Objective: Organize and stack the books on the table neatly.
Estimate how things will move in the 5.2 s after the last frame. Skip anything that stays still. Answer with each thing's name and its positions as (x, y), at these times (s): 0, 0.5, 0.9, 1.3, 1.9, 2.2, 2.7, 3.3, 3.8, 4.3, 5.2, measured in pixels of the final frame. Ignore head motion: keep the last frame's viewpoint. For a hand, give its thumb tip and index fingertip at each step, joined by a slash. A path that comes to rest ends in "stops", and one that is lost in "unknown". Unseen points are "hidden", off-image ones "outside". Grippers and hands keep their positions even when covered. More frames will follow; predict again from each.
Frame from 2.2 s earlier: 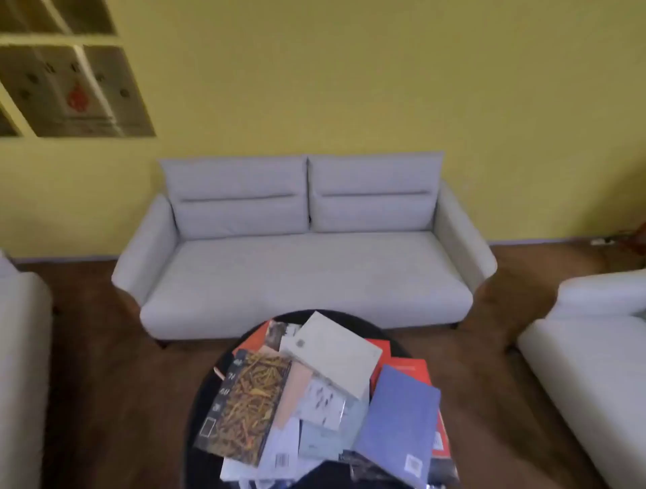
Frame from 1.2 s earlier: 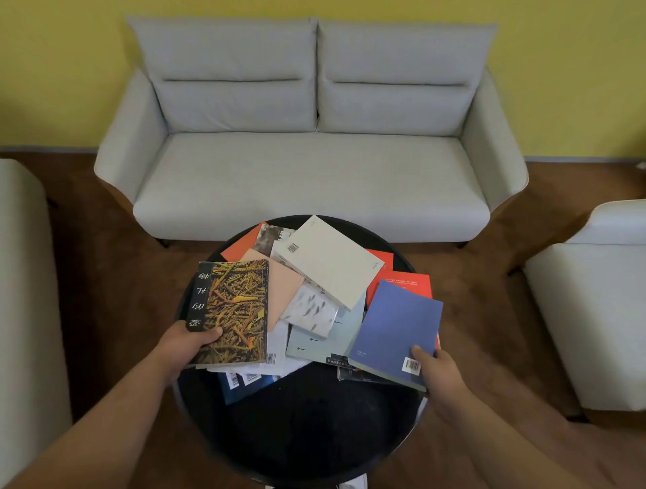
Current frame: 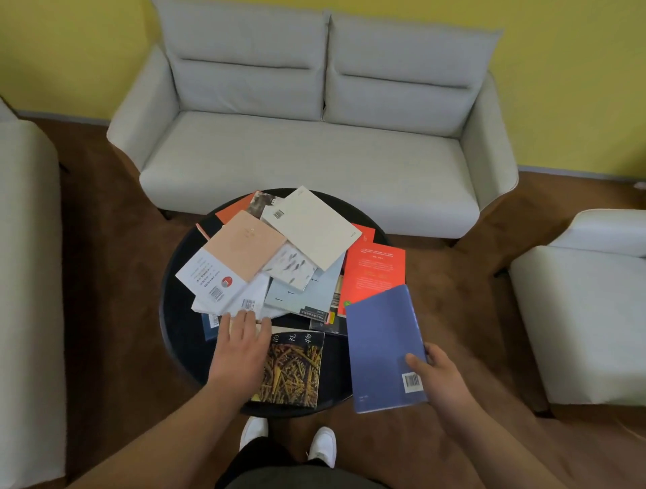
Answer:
black book with golden pattern: (283, 367) (272, 365) (269, 363) (259, 377) (256, 392) (249, 393) hidden hidden hidden hidden hidden
violet-blue book: (387, 349) (379, 352) (369, 355) (353, 362) (301, 393) (288, 385) (277, 382) (272, 361) stops
peach and white book: (231, 260) (231, 260) (231, 260) (231, 260) (231, 260) (231, 260) (231, 260) (233, 259) (230, 258) (224, 274) (280, 412)
cream book: (314, 227) (314, 227) (314, 227) (314, 227) (314, 227) (314, 227) (314, 227) (315, 226) (315, 228) (336, 244) (359, 352)
left hand: (254, 364)/(263, 317) (239, 348)/(234, 303) (273, 389)/(235, 413) (251, 406)/(233, 411) (251, 383)/(257, 372) (258, 372)/(261, 363) (253, 383)/(252, 366) (205, 282)/(190, 284) (194, 268)/(187, 266) (178, 289)/(186, 275) (267, 349)/(279, 315)
right hand: (406, 353)/(406, 348) (398, 356)/(399, 348) (391, 358)/(392, 348) (379, 361)/(380, 351) (330, 400)/(331, 391) (309, 393)/(319, 372) (307, 375)/(304, 348) (331, 266)/(329, 261) (324, 239)/(346, 225) (346, 246)/(346, 241) (374, 362)/(372, 346)

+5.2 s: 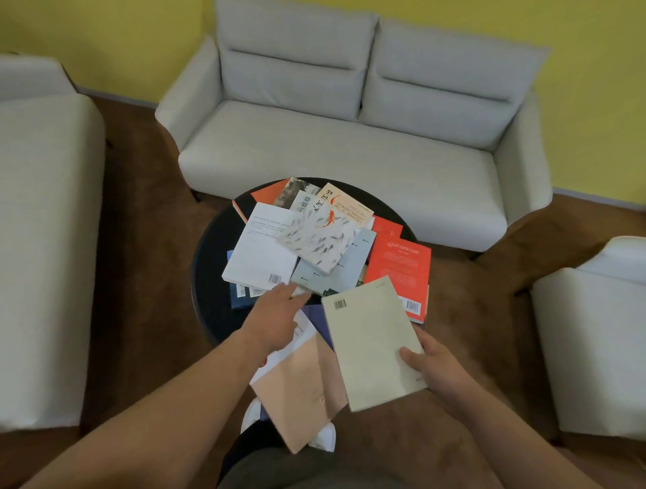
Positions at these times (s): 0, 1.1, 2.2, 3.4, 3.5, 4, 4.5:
peach and white book: (297, 383) (265, 395) (265, 368) hidden hidden hidden hidden
cream book: (374, 343) (308, 369) (303, 396) stops
white book with barcode: (264, 247) (264, 247) (268, 232) (281, 340) (286, 349) (299, 358) (287, 355)
book with koi fish cover: (326, 227) (326, 227) (321, 210) (385, 287) (385, 297) (377, 337) (378, 339)
left hand: (290, 322)/(305, 292) (282, 346)/(278, 318) (247, 266)/(236, 266) (247, 320)/(255, 314) (249, 326)/(256, 319) (266, 328)/(251, 299) (250, 322)/(254, 317)
right hand: (395, 345)/(394, 331) (337, 365)/(336, 328) (329, 250)/(332, 254) (415, 309)/(403, 298) (413, 317)/(403, 306) (404, 349)/(395, 341) (402, 348)/(396, 326)

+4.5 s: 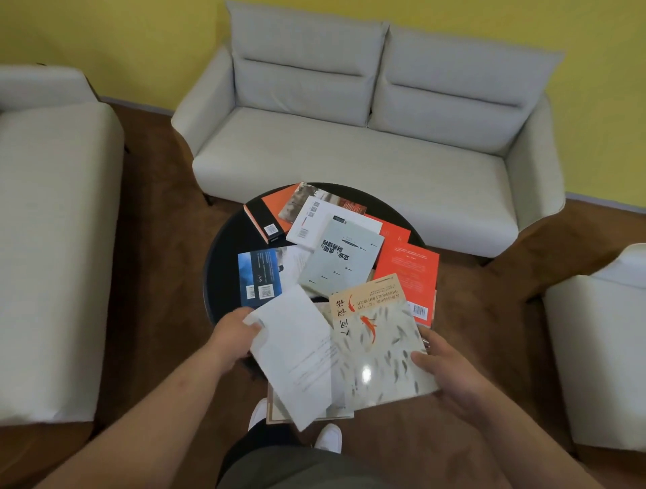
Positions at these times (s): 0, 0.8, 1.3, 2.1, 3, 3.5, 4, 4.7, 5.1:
white book with barcode: (293, 355) (290, 356) (278, 359) hidden hidden hidden hidden hidden hidden
book with koi fish cover: (382, 342) (341, 355) (325, 355) (306, 350) (322, 346) stops
pale blue book with black title: (341, 259) (341, 259) (341, 259) (341, 259) (348, 247) (350, 247) (351, 201) (287, 341) (295, 349)
red book with white text: (409, 276) (409, 276) (409, 276) (409, 276) (404, 279) (411, 282) (416, 279) (407, 334) (375, 338)
left hand: (258, 323)/(262, 318) (290, 341)/(287, 324) (286, 348)/(294, 327) (278, 335)/(284, 328) (317, 268)/(309, 260) (330, 256)/(327, 252) (319, 216)/(323, 207) (267, 347)/(269, 325) (286, 369)/(284, 341)
right hand: (406, 352)/(401, 330) (368, 364)/(366, 361) (344, 354)/(347, 347) (332, 337)/(329, 327) (406, 306)/(425, 306) (425, 312)/(432, 311) (441, 295)/(445, 292) (439, 357)/(441, 350) (403, 372)/(400, 360)

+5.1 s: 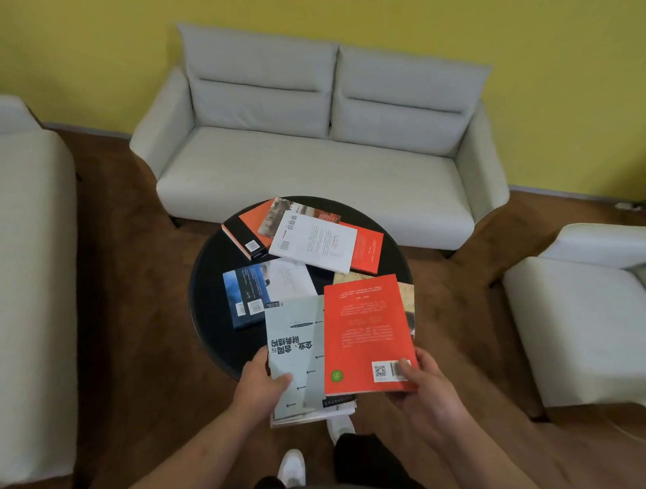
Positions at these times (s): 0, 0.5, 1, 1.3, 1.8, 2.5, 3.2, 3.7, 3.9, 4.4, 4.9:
pale blue book with black title: (301, 355) (299, 298) hidden hidden hidden hidden hidden hidden hidden hidden hidden
red book with white text: (368, 335) (317, 357) (314, 343) (312, 346) (305, 414) stops
blue and white book: (266, 287) (266, 287) (266, 287) (266, 287) (266, 287) (278, 283) (235, 271) (286, 332) (297, 347) (284, 344) (268, 355)
tan and black book: (399, 292) (399, 292) (399, 292) (399, 292) (399, 292) (374, 282) (399, 286) (407, 316) (410, 316) (359, 335) (318, 350)
left hand: (288, 378)/(283, 351) (269, 342)/(289, 358) (286, 337)/(283, 325) (290, 351)/(284, 333) (256, 329)/(264, 334) (254, 288)/(252, 293) (216, 281)/(207, 269) (256, 363)/(259, 367) (274, 390)/(267, 374) (273, 380)/(269, 365) (266, 351)/(276, 363)
right hand: (397, 362)/(393, 351) (336, 371)/(343, 368) (326, 350)/(334, 339) (325, 354)/(330, 342) (358, 342)/(347, 346) (403, 325)/(406, 330) (423, 293)/(427, 294) (424, 319)/(434, 311) (424, 323)/(437, 312) (356, 372)/(367, 350) (330, 412)/(326, 442)

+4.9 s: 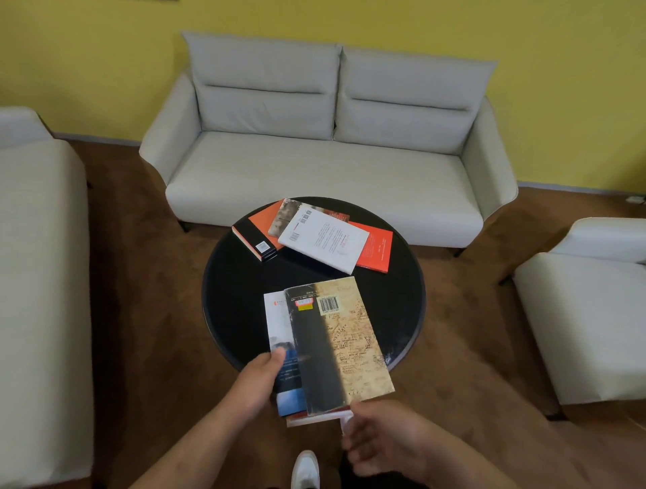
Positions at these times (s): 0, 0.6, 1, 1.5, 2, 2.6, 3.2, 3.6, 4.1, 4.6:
red book with white text: (308, 415) (308, 415) (308, 415) (337, 375) (344, 314) (352, 322) (352, 322) hidden hidden hidden
blue and white book: (284, 353) (282, 355) (284, 345) (286, 330) hidden hidden hidden hidden hidden hidden
tan and black book: (337, 345) (332, 344) (327, 338) (332, 323) (343, 264) (344, 261) (346, 249) (347, 238) stops
white book with QR codes: (324, 238) (324, 238) (324, 238) (324, 238) (324, 238) (324, 238) (324, 238) (323, 239) (331, 235) (304, 184)
red book with ring emblem: (374, 248) (374, 248) (374, 248) (374, 248) (374, 248) (374, 248) (374, 248) (371, 250) (373, 256) (375, 264)
left hand: (282, 349)/(292, 361) (299, 336)/(293, 316) (294, 326)/(300, 337) (288, 322)/(307, 345) (298, 269)/(325, 279) (312, 268)/(310, 265) (295, 235)/(297, 237) (297, 237)/(289, 231) (308, 219)/(308, 221) (286, 179)/(289, 178)
right hand: (348, 409)/(345, 438) (343, 337)/(346, 330) (355, 331)/(348, 336) (370, 326)/(340, 339) (375, 277)/(346, 289) (353, 272)/(350, 271) (356, 258)/(355, 250) (363, 247)/(363, 240) (371, 247)/(380, 235) (388, 266)/(388, 262)

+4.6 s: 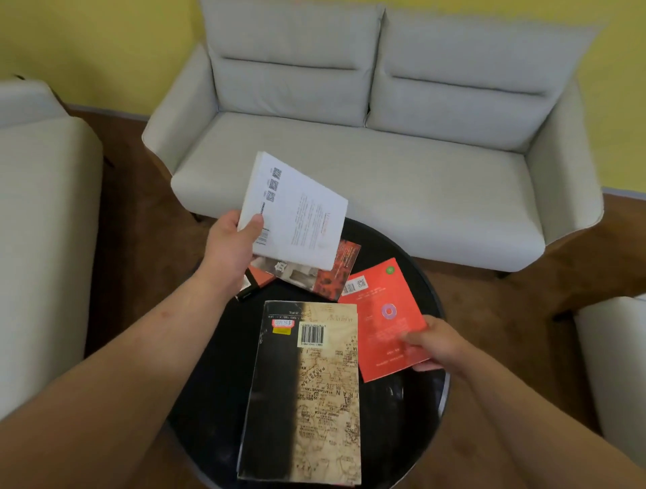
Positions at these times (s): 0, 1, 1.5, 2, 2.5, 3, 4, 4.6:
white book with QR codes: (293, 213) (288, 389) (278, 372) (270, 372) (304, 463) (306, 454) hidden hidden
red book with ring emblem: (386, 320) (427, 402) (343, 396) (320, 385) (312, 382) (315, 377) (311, 383) (324, 339)
orange and black book: (253, 279) (253, 279) (253, 279) (253, 279) (253, 279) (253, 279) (253, 279) (253, 264)
left hand: (258, 215)/(262, 215) outside (246, 441)/(255, 434) (265, 397)/(275, 375) (269, 389)/(272, 356) (270, 388)/(265, 340) (277, 368)/(264, 319) (233, 252)/(232, 248)
right hand: (401, 336)/(403, 327) (458, 466)/(453, 446) (358, 455)/(358, 456) (358, 401)/(346, 383) (339, 403)/(332, 368) (339, 395)/(339, 361) (349, 343)/(355, 326) (324, 251)/(342, 242)

